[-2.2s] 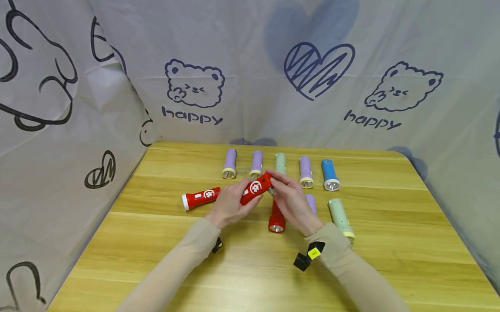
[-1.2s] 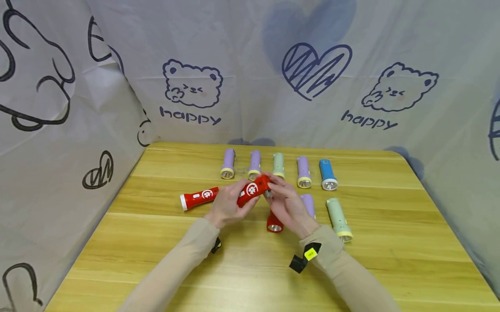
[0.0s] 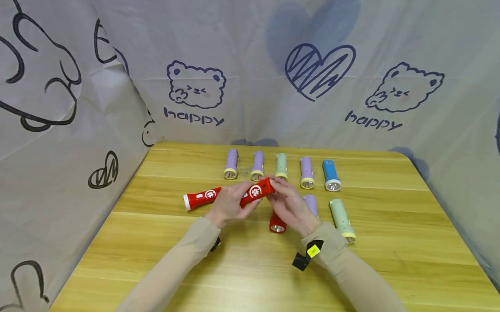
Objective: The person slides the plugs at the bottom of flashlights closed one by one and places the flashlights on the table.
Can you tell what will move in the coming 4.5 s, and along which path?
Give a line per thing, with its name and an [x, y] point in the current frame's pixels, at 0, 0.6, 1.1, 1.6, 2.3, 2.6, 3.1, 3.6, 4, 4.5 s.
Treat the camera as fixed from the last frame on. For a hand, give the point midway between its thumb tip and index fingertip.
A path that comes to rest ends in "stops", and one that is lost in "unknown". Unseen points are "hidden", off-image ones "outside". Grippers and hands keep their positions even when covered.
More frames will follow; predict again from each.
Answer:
red flashlight with white rim and logo: [251, 194] [252, 193] [252, 193] [251, 193] [249, 191] [251, 190] [253, 192] [252, 199] [252, 202] [252, 204]
left hand: [256, 192] [255, 192] [255, 193] [254, 192] [252, 189] [254, 189] [255, 191] [254, 198] [254, 201] [254, 203]
right hand: [266, 177] [268, 177] [269, 178] [270, 179] [279, 184] [285, 188] [290, 192] [288, 195] stops

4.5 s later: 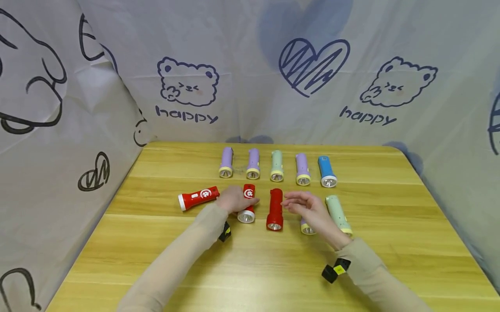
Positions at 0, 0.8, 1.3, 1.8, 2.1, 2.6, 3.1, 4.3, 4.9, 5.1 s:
left hand: [250, 201] [249, 204] [248, 203] [248, 202] [248, 202] [248, 203] [235, 188] [205, 193] [204, 200] [203, 200]

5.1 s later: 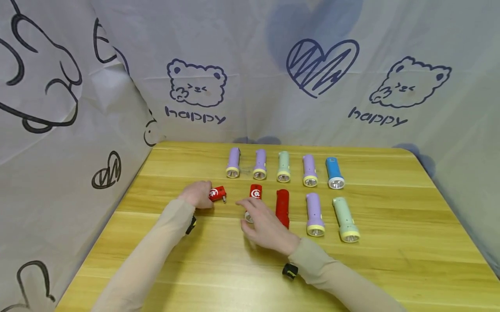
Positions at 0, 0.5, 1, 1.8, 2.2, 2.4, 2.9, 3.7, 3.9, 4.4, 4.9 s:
red flashlight with white rim and logo: [206, 196] [205, 197] [207, 196] [231, 179] [247, 180] [254, 183] [260, 185] [261, 187] stops
left hand: [210, 199] [207, 199] [206, 199] [235, 178] [249, 180] [256, 182] [261, 184] [262, 187] stops
right hand: [238, 209] [244, 209] [253, 205] [277, 185] [286, 179] [285, 175] [279, 172] stops

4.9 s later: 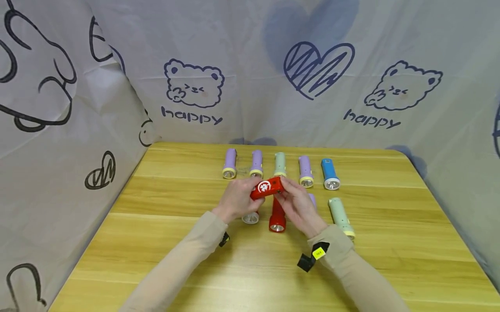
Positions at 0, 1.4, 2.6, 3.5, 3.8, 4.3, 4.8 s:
red flashlight with white rim and logo: [259, 190] [259, 189] [259, 195] [224, 175] [220, 187] [223, 201] [226, 201]
left hand: [259, 190] [259, 188] [260, 198] [229, 178] [223, 188] [226, 199] [230, 200]
right hand: [276, 176] [278, 178] [277, 178] [321, 174] [327, 180] [327, 185] [326, 187]

